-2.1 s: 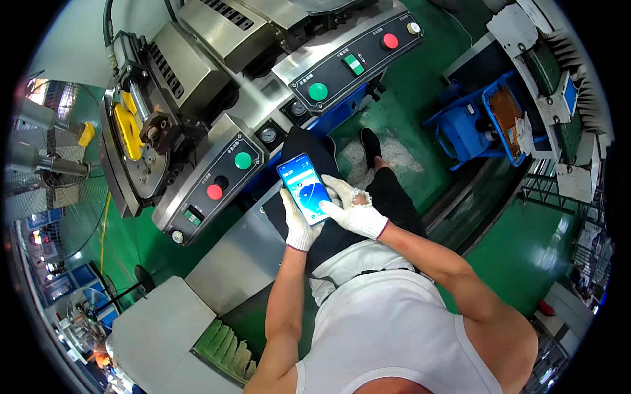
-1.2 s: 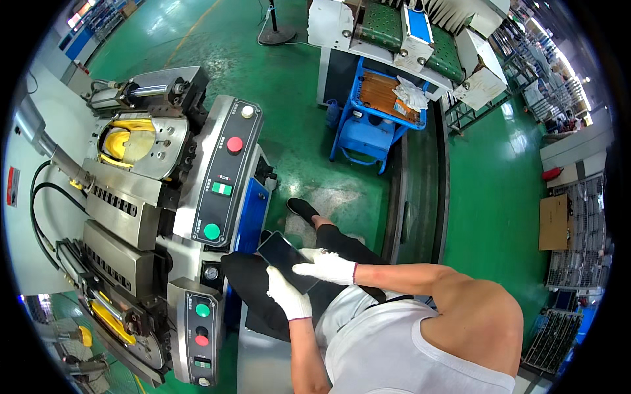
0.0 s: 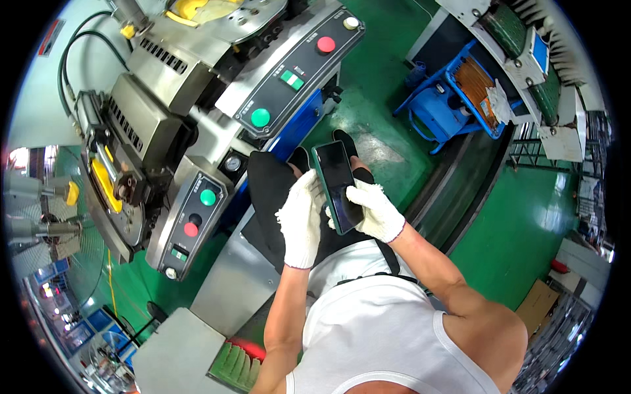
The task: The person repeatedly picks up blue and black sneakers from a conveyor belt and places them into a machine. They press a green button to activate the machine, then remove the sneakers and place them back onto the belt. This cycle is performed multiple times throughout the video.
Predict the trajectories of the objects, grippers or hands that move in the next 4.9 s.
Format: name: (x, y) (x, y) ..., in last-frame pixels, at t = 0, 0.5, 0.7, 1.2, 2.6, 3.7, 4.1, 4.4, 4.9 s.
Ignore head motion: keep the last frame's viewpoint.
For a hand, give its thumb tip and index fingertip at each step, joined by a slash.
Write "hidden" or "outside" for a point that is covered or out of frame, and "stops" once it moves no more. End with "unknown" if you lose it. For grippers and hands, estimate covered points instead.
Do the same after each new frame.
black smartphone: (338, 186) (312, 202) (309, 204) (380, 143) hidden hidden hidden hidden hidden
blue and black sneaker: hidden hidden hidden hidden hidden (314, 386) (314, 386) (314, 386) (336, 373)
left hand: (303, 187)/(311, 171) (290, 200)/(295, 183) (284, 202)/(292, 183) (246, 211)/(263, 195) (269, 218)/(273, 213) (275, 199)/(282, 196) (266, 221)/(271, 213) (322, 382)/(324, 388) (348, 374)/(350, 376)
right hand: (350, 189)/(333, 185) (323, 210)/(320, 210) (317, 211)/(317, 214) (384, 142)/(377, 144) (467, 92)/(471, 93) (247, 201)/(249, 196) (250, 195)/(256, 189) (252, 195)/(258, 187) (254, 201)/(256, 193)

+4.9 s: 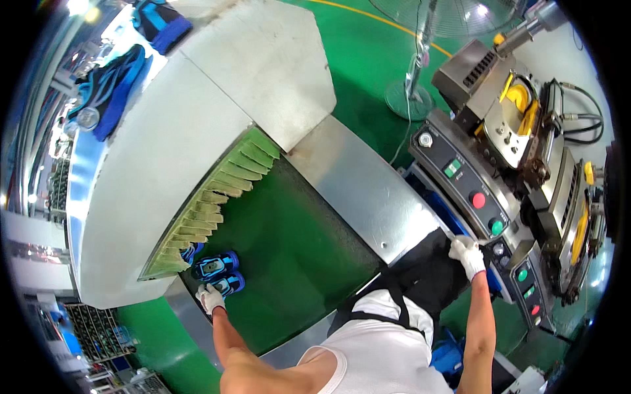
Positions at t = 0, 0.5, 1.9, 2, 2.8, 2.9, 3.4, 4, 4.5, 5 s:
blue and black sneaker: (226, 286) (305, 262) (587, 238) (586, 236) (588, 227) stops
blue and black sneaker: (215, 266) (215, 266) (215, 266) (215, 266) (215, 266) (215, 266) (215, 266) (216, 272) (283, 245) (325, 232)
left hand: (207, 284)/(203, 285) (303, 253)/(296, 246) (454, 274)/(458, 271) (453, 275)/(458, 271) (460, 278)/(465, 274) (462, 281)/(465, 277) (353, 237)/(352, 229) (201, 265)/(191, 276) (267, 243)/(256, 242) (324, 215)/(317, 206)
right hand: (457, 241)/(456, 239) (452, 238)/(451, 233) (588, 234)/(589, 237) (586, 230)/(588, 234) (580, 226)/(587, 230) (560, 243)/(574, 238) (529, 259)/(547, 251) (502, 270)/(521, 249) (434, 265)/(448, 245) (400, 269)/(418, 240)

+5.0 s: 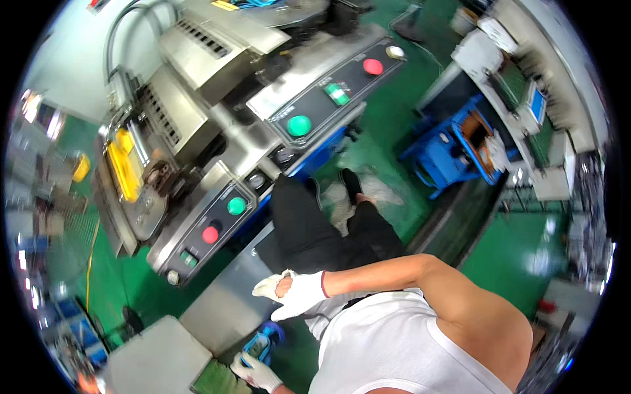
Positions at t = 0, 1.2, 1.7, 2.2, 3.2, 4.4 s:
blue and black sneaker: (261, 345) (112, 165) (144, 141) (105, 144) stops
left hand: (243, 351)/(239, 352) (247, 303)/(232, 299) (250, 306)/(236, 303) (243, 307)/(229, 303) (303, 237)/(299, 226) (305, 234)/(302, 224)
right hand: (277, 318)/(256, 290) (108, 145)/(114, 136) (138, 142)/(142, 123) (202, 237)/(172, 206) (278, 260)/(272, 253) (283, 261)/(280, 255)

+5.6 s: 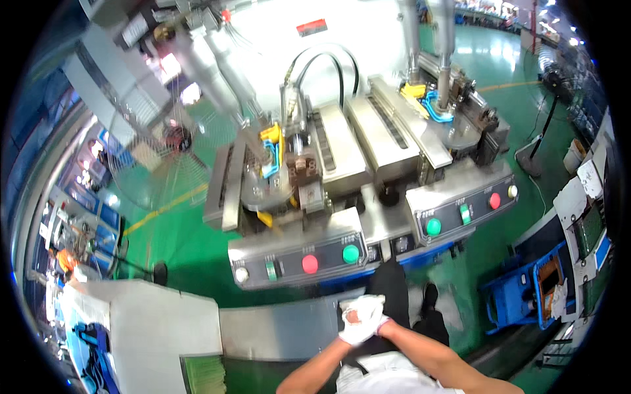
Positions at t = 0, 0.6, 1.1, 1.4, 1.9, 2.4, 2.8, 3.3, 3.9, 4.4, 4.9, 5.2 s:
blue and black sneaker: (434, 106) (434, 106) (434, 106) (434, 106) (434, 106) (434, 106) (434, 106) (434, 106) (434, 106) (434, 106) (431, 136) (421, 138)
blue and black sneaker: hidden hidden hidden hidden outside outside outside outside (276, 370) (380, 289) (466, 278) (466, 286)
left hand: (379, 310)/(381, 302) (380, 307)/(382, 299) (381, 307)/(383, 299) (384, 308)/(384, 300) (314, 334)/(304, 326) outside outside outside (268, 376)/(262, 371) (405, 317)/(409, 297) (425, 127)/(408, 110) (418, 114)/(414, 107)
right hand: (349, 325)/(349, 320) (344, 311)/(343, 308) (345, 304)/(343, 302) (345, 308)/(343, 307) (357, 310)/(352, 303) (352, 309)/(349, 301) (354, 309)/(354, 301) (348, 320)/(347, 310) (342, 323)/(340, 311) (393, 323)/(400, 299) (460, 315)/(465, 308) (463, 321)/(461, 311)

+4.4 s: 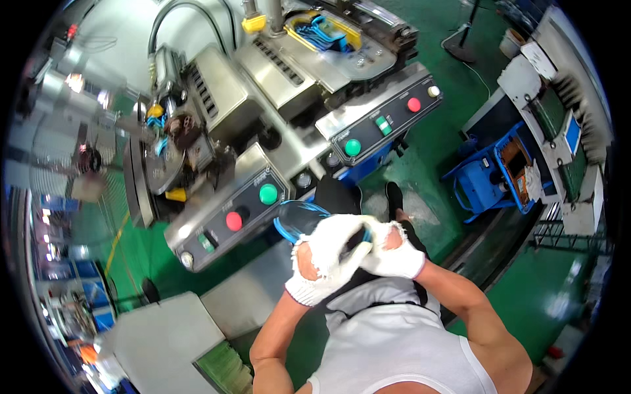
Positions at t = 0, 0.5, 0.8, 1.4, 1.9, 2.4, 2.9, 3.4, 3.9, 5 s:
blue and black sneaker: (323, 34) (335, 37) (327, 43) (356, 77) (344, 233) (337, 229) (344, 243) (343, 245) (344, 244) (561, 212)
blue and black sneaker: (315, 225) (421, 186) (426, 194) (442, 114) (331, 31) (330, 33) (309, 8) stops
left hand: (359, 247)/(353, 224) (328, 28)/(305, 16) (319, 18)/(314, 13) (329, 101)/(331, 82) (344, 266)/(359, 247) (338, 263)/(353, 246) (358, 251)/(362, 239) (349, 247)/(354, 235) (345, 250)/(349, 237) (445, 241)/(465, 219)
right hand: (351, 253)/(351, 223) (429, 222)/(433, 213) (436, 226)/(431, 214) (452, 142)/(455, 135) (327, 30)/(342, 27) (322, 36)/(336, 24) (353, 162)/(348, 127) (377, 226)/(383, 189) (371, 270)/(377, 238) (562, 242)/(563, 229)

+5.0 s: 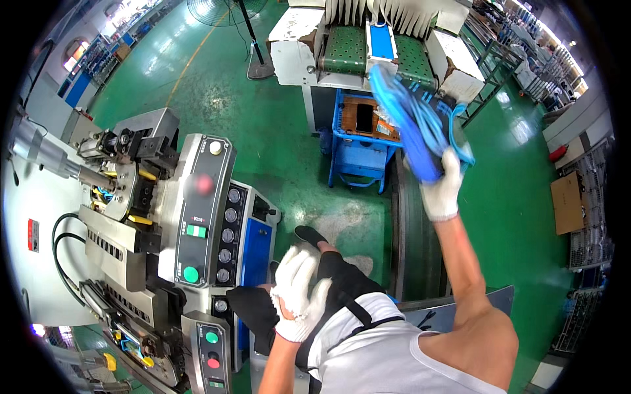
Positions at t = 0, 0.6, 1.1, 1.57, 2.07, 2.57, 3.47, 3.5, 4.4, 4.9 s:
blue and black sneaker: (419, 123) hidden hidden hidden (403, 55) stops
blue and black sneaker: (128, 345) (128, 345) (128, 345) (128, 345) (128, 345) (128, 345) (128, 345) (128, 345) outside outside
blue and black sneaker: outside outside outside outside outside outside (194, 355) (187, 355) (203, 352) outside
left hand: (319, 281)/(310, 260) (301, 312)/(286, 306) outside outside outside outside (129, 359)/(118, 361) (126, 358)/(117, 362) outside outside
right hand: (446, 146)/(438, 131) (415, 77)/(421, 68) (274, 254)/(267, 243) (235, 323)/(220, 317) (262, 334)/(244, 330) (298, 392)/(282, 387) (278, 344)/(281, 333) (273, 340)/(268, 326) (281, 323)/(267, 308) (128, 362)/(127, 354)

